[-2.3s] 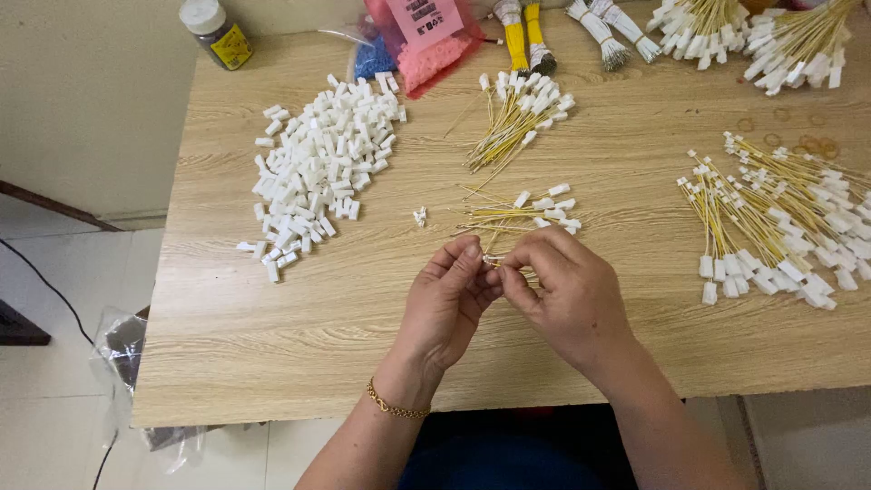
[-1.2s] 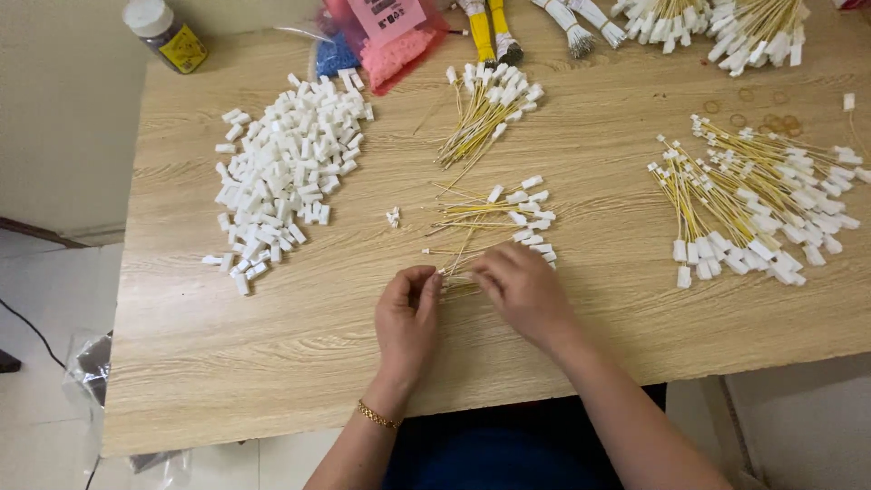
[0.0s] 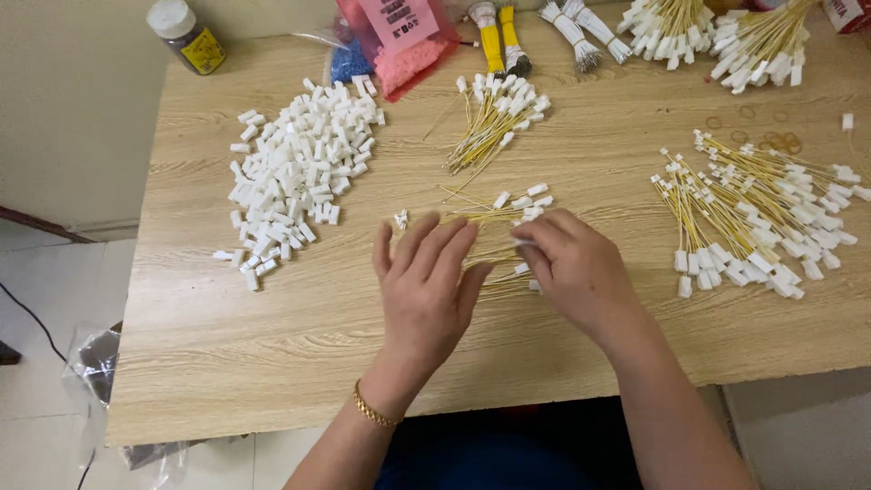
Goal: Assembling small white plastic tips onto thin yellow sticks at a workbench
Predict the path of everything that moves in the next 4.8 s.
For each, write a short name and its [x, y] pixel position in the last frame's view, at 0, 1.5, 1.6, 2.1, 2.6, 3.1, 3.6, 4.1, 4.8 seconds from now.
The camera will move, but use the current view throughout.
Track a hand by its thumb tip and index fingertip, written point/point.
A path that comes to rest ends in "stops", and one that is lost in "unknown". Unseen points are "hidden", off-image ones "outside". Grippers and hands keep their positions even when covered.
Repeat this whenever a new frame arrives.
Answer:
yellow wire pair with white plug: [487, 250] [488, 262] [501, 256] [510, 261] [510, 265] stops
tiny white plastic tip: [401, 224] [401, 224] [401, 224] [403, 220] [427, 235] [460, 255] stops
left hand: [491, 260]/[475, 226] [471, 273]/[465, 277] [472, 266]/[460, 258] [408, 225]/[395, 226] [429, 244]/[437, 236] [447, 253]/[460, 249] [450, 252]/[462, 251] [452, 254]/[461, 250] [450, 254]/[454, 240]
right hand: [521, 247]/[513, 239] [484, 256]/[483, 257] [492, 248]/[488, 255] [481, 255]/[481, 255] [479, 261]/[481, 260] [482, 260]/[486, 264] [482, 260]/[486, 267] [476, 258]/[475, 259] [478, 259]/[482, 265]

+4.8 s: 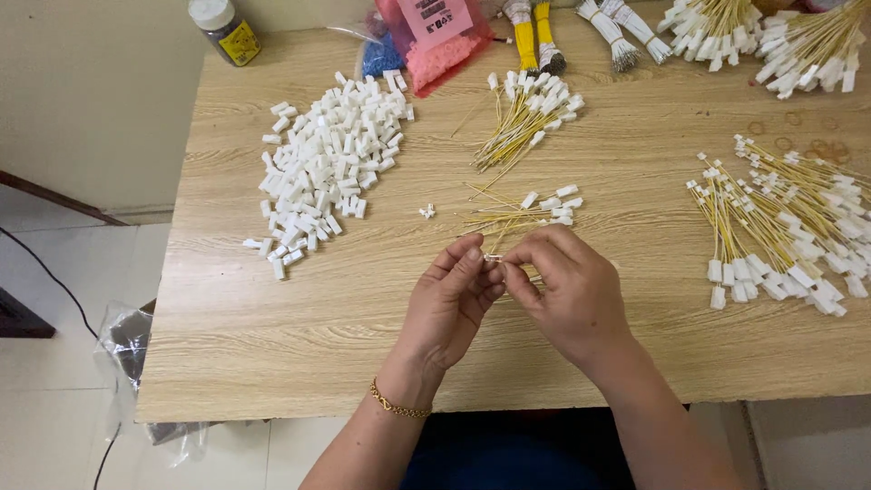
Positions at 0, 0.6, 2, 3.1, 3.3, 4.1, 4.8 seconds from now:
yellow wire pair with white plug: [542, 271] [548, 266] [545, 280] [523, 305] stops
yellow wire pair with white plug: [517, 218] [517, 218] [517, 218] [517, 218] [522, 218] [522, 237] [525, 248]
tiny white plastic tip: [487, 257] [490, 258] [496, 262] [482, 279] [467, 302] stops
left hand: [476, 253]/[480, 240] [477, 255]/[480, 242] [479, 259]/[477, 244] [466, 294]/[467, 288] [460, 289]/[461, 283] [483, 264]/[479, 234] [459, 262]/[463, 261]
right hand: [506, 260]/[510, 266] [509, 254]/[511, 264] [504, 263]/[508, 268] [566, 239]/[570, 230] [571, 228]/[570, 215] [557, 238]/[556, 230] [581, 247]/[580, 231]

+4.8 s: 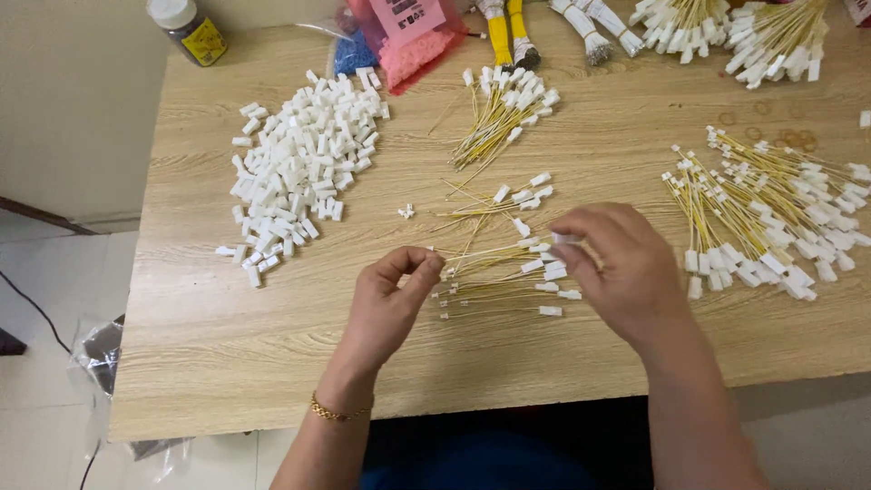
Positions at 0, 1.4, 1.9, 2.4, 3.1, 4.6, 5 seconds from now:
yellow wire pair with white plug: [501, 248] [521, 259] [523, 274] [525, 273] [531, 272] [543, 257] [544, 271]
tiny white plastic tip: [401, 211] [402, 211] [467, 257] [470, 262] stops
left hand: [437, 263]/[442, 262] [404, 220]/[399, 212] [462, 261]/[465, 248] [463, 265]/[470, 252] [466, 268]/[472, 260] [464, 263]/[470, 252] [468, 269]/[472, 260]
right hand: [558, 244]/[557, 228] [491, 255]/[491, 251] [495, 265]/[495, 273] [498, 259]/[496, 273] [494, 264]/[487, 275] [499, 260]/[500, 270] [491, 265]/[492, 274]

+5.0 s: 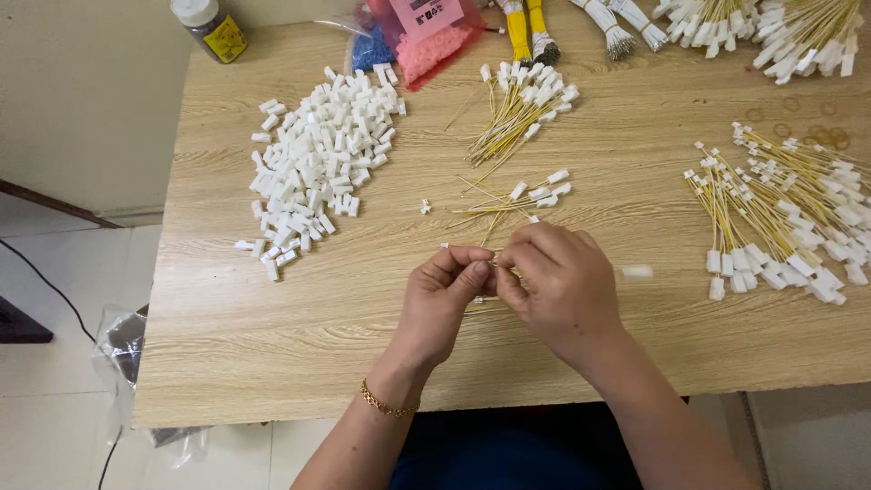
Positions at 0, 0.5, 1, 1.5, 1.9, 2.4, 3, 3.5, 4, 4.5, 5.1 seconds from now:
yellow wire pair with white plug: [561, 268] [523, 288] [523, 288] [523, 288] [523, 288] [523, 288] [523, 288] [523, 288] hidden hidden hidden
yellow wire pair with white plug: [505, 208] [505, 208] [504, 208] [505, 237] [536, 246] [517, 268] [534, 255] [533, 254] [533, 264] stops
tiny white plastic tip: [491, 261] [465, 271] hidden hidden hidden hidden hidden hidden hidden hidden hidden
tiny white plastic tip: [425, 210] [425, 210] [425, 210] [425, 210] [425, 210] [425, 210] [422, 212] [444, 228] [475, 249] [474, 249] [482, 255]
left hand: [483, 265]/[487, 256] [458, 283]/[462, 275] [448, 277]/[449, 268] [489, 255]/[474, 219] [477, 257]/[480, 252] [475, 271]/[479, 270] [433, 227]/[416, 210] [431, 223]/[425, 216] [470, 256]/[477, 234] [463, 252]/[474, 242] [474, 256]/[480, 244]
right hand: [508, 261]/[508, 270] [549, 233]/[554, 229] [544, 210]/[544, 196] [547, 235]/[543, 223] [573, 245]/[577, 233] [493, 266]/[484, 268] [510, 251]/[511, 259] [497, 248]/[495, 245] [495, 256]/[495, 252] [497, 255]/[496, 259] [500, 257]/[506, 264]

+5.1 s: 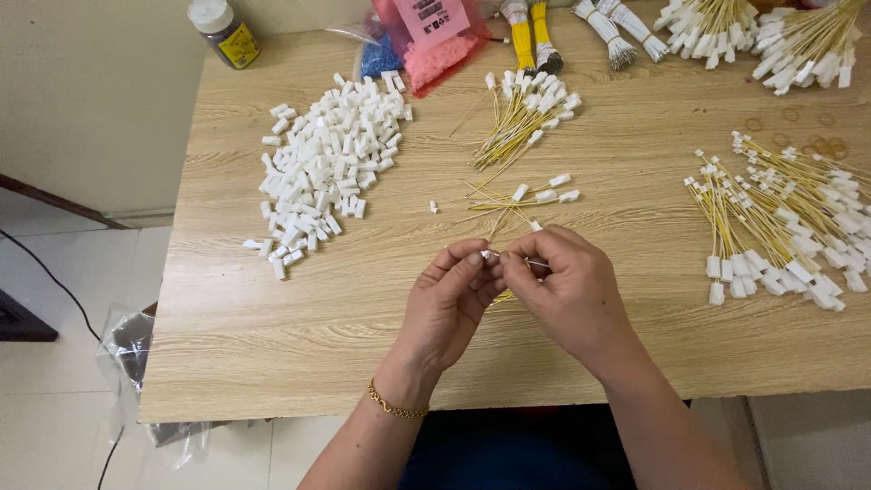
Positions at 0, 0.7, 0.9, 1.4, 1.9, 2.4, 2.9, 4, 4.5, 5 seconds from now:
yellow wire pair with white plug: [539, 264] [535, 267] [530, 265] [516, 254] [538, 272] [540, 270] [530, 278] [517, 278] stops
yellow wire pair with white plug: [524, 204] [524, 204] [524, 204] [524, 204] [524, 204] [524, 204] [524, 204] [524, 202] [516, 234] [536, 254]
tiny white plastic tip: [486, 255] [490, 261] [485, 260] [479, 250] [488, 255] [490, 258] [483, 268] [461, 276] hidden hidden
left hand: [478, 257]/[484, 245] [483, 263]/[488, 253] [479, 263]/[484, 253] [471, 253]/[476, 243] [478, 257]/[483, 250] [480, 260]/[485, 252] [473, 270]/[477, 263] [453, 286]/[455, 272] [518, 254]/[509, 214] [474, 260]/[470, 263]
right hand: [504, 257]/[510, 263] [500, 261]/[507, 272] [496, 257]/[497, 264] [517, 257]/[499, 264] [501, 260]/[507, 264] [507, 259]/[519, 269] [489, 270]/[497, 278] [561, 211]/[561, 197] [549, 238]/[547, 223] [591, 253]/[588, 226]

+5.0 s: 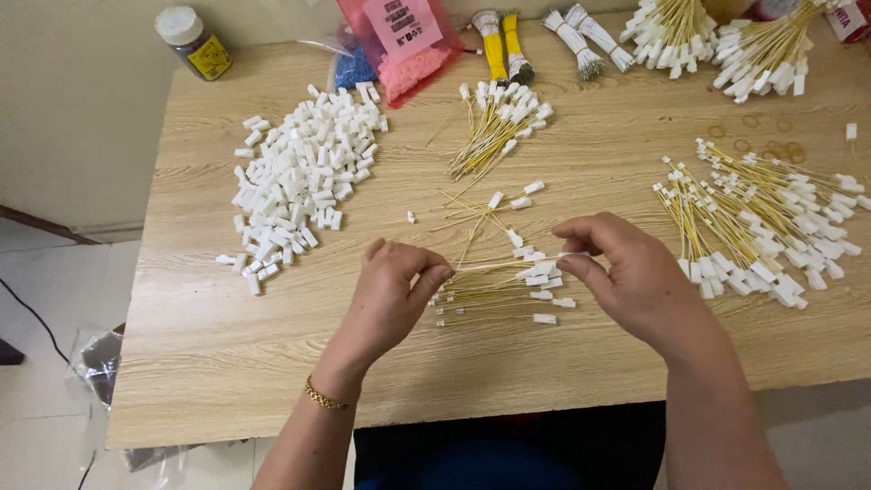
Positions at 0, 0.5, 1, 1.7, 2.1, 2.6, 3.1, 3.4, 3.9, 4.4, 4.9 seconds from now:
yellow wire pair with white plug: [509, 264] [495, 278] [514, 269] [522, 271] [527, 265] [519, 275] [521, 277] [520, 278] [517, 278] [501, 266] [515, 272]
tiny white plastic tip: [411, 215] [411, 215] [438, 235] [478, 264] [471, 262] stops
left hand: [450, 270]/[446, 273] [445, 273]/[450, 277] [416, 219]/[405, 218] [474, 266]/[472, 259] [471, 269]/[470, 258] [449, 256]/[457, 249] [454, 263]/[463, 254] [455, 264]/[463, 253] [458, 264]/[464, 257] [452, 257]/[459, 251] [447, 259]/[458, 254]
right hand: [563, 261]/[559, 234] [477, 280]/[471, 281] [482, 262]/[478, 261] [489, 272]/[490, 270] [503, 249]/[503, 254] [489, 269]/[488, 278] [491, 275]/[495, 284] [491, 273]/[493, 284] [487, 273]/[492, 282] [493, 252]/[486, 254] [480, 269]/[477, 270]

